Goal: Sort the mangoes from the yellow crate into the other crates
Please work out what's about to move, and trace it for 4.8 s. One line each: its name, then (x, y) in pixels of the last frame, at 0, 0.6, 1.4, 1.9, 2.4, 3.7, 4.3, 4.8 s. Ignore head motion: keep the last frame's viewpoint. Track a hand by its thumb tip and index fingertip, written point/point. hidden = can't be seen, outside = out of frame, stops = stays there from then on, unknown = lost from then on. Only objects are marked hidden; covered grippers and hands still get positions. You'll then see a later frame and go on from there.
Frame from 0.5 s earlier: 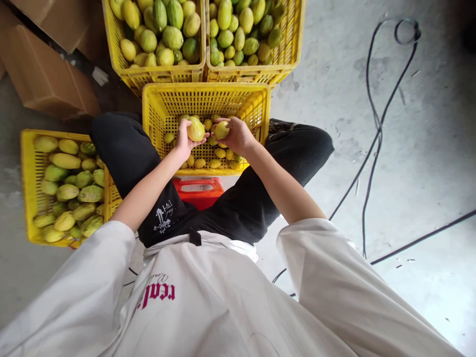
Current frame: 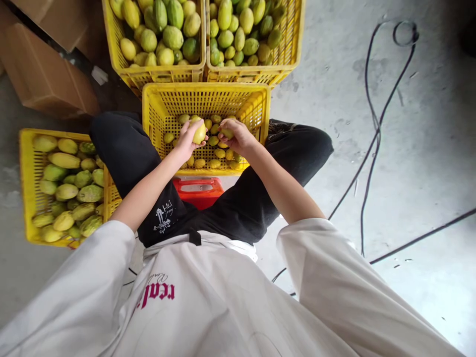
left hand: (202, 116)/(200, 121) (202, 116)/(196, 118) (208, 117)/(203, 123) (194, 116)/(198, 122) (202, 112)/(198, 125) (202, 118)/(202, 117) (214, 119)/(203, 119) (200, 112)/(198, 114)
right hand: (213, 121)/(223, 123) (219, 108)/(217, 117) (219, 114)/(222, 121) (213, 114)/(223, 124) (211, 118)/(222, 124) (218, 106)/(220, 118) (213, 114)/(221, 121) (219, 108)/(224, 118)

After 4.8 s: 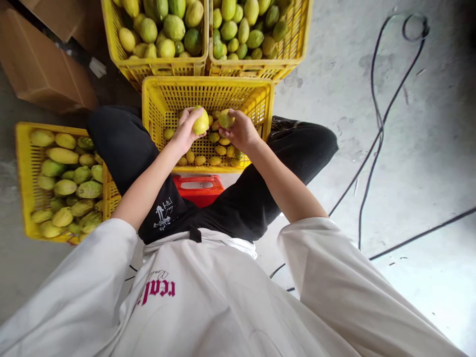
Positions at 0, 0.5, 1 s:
left hand: (201, 106)/(199, 109) (205, 112)/(204, 115) (209, 113)/(203, 115)

